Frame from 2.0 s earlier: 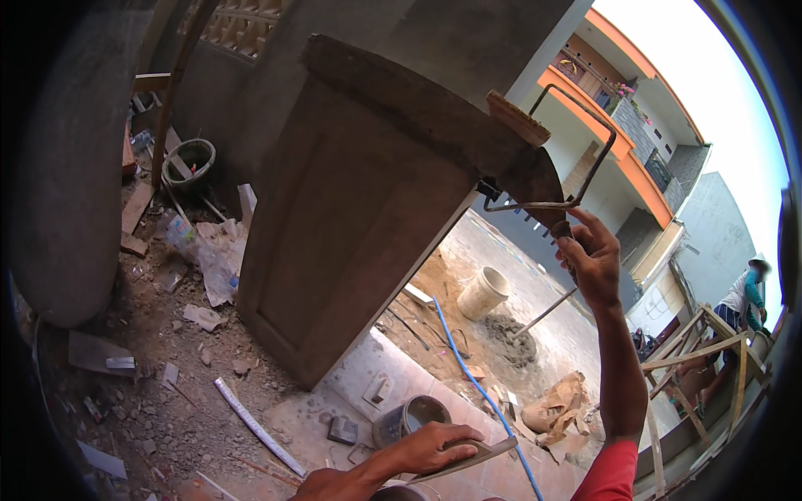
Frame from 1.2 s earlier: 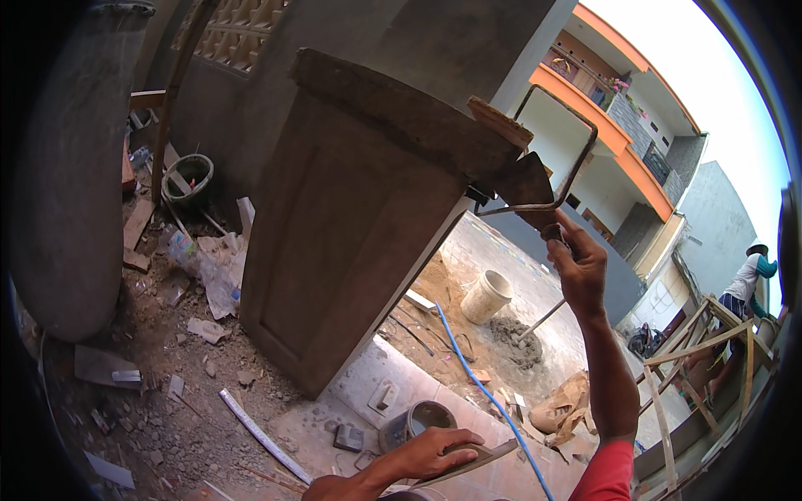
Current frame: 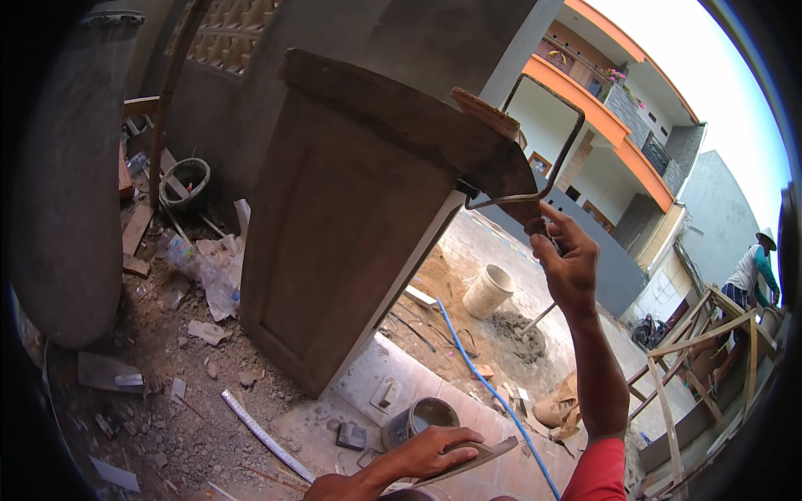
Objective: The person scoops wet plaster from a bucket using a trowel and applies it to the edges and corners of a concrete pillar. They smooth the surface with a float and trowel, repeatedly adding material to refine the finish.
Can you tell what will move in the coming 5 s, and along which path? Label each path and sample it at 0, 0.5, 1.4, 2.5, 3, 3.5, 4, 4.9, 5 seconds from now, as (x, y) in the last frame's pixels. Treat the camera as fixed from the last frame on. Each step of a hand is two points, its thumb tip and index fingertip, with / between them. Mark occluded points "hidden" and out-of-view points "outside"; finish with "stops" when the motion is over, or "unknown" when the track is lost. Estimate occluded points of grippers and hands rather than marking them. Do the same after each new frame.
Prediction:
metal scraper trowel with dark handle: (526, 210) (554, 217) (542, 215) (537, 205) (535, 210) (547, 204) (513, 213) (500, 238) (508, 242)
rectangular plastering float: (467, 458) (470, 458) (472, 459) (474, 461) (471, 462) (461, 460) (465, 461) (444, 449) (443, 446)
left hand: (474, 453)/(481, 440) (477, 452)/(481, 440) (480, 453)/(483, 440) (480, 454)/(484, 442) (477, 455)/(482, 441) (464, 454)/(469, 440) (472, 453)/(476, 440) (454, 440)/(454, 426) (452, 436)/(450, 424)
right hand: (538, 240)/(543, 207) (565, 253)/(569, 218) (551, 248)/(555, 221) (550, 236)/(549, 208) (545, 235)/(546, 206) (551, 234)/(558, 206) (518, 238)/(523, 219) (507, 272)/(513, 253) (509, 270)/(517, 251)

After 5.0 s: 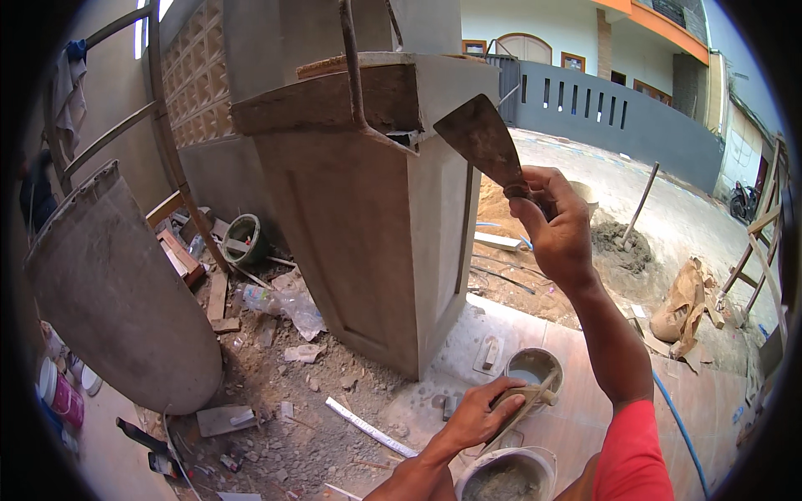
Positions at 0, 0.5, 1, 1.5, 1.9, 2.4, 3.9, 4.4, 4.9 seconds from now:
metal scraper trowel with dark handle: (499, 165) (476, 134) (462, 119) (460, 125) (454, 155) (434, 160) (453, 167) (443, 158) (517, 158)
rectangular plastering float: (516, 411) (503, 406) (503, 403) (503, 403) (487, 391) (457, 377) (442, 374) (443, 375) (457, 369)
left hand: (522, 399)/(523, 383) (507, 395)/(505, 383) (506, 392)/(507, 378) (506, 392)/(506, 380) (484, 378)/(484, 368) (438, 364)/(443, 358) (422, 363)/(427, 360) (422, 364)/(427, 359) (431, 356)/(443, 352)
right hand: (515, 196)/(514, 171) (493, 150)/(492, 140) (476, 134)/(473, 120) (476, 137)/(470, 127) (463, 170)/(466, 155) (442, 175)/(442, 173) (455, 173)/(453, 175) (448, 166)/(447, 167) (523, 181)/(526, 172)

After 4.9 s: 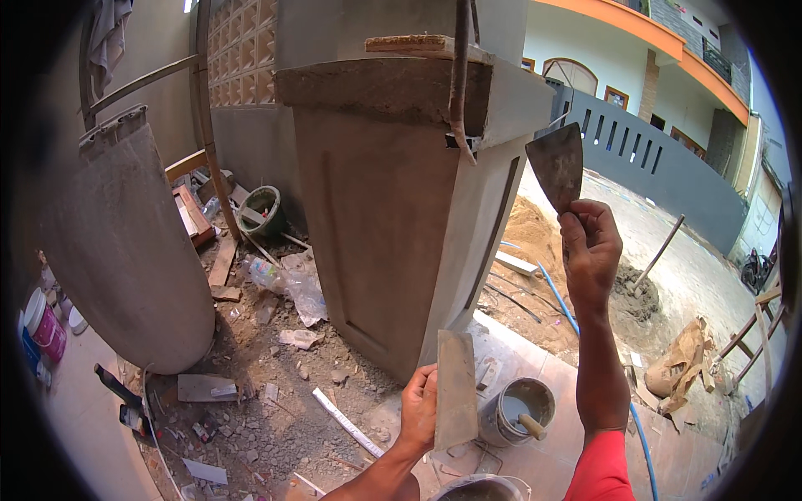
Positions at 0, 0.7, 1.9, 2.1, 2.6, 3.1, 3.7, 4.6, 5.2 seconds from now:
metal scraper trowel with dark handle: (561, 188) (560, 133) (596, 140) (592, 126) (609, 207) (600, 308) (594, 383) (543, 425) (542, 402)
rectangular plastering float: (455, 390) (480, 387) (495, 384) (500, 385) (478, 390) (436, 388) (470, 340) (501, 385) (477, 402)
left hand: (431, 372)/(444, 369) (464, 370)/(474, 366) (481, 369)/(491, 367) (487, 369)/(495, 367) (462, 373)/(474, 370) (417, 375)/(431, 370) (475, 357)/(444, 314) (499, 395)/(477, 360) (475, 413)/(458, 383)
right hand: (563, 214)/(567, 204) (583, 160)/(583, 141) (613, 171)/(616, 142) (607, 158)/(612, 131) (617, 232)/(621, 207) (610, 343)/(607, 309) (600, 401)/(599, 378) (554, 447)/(558, 420) (549, 410)/(548, 409)

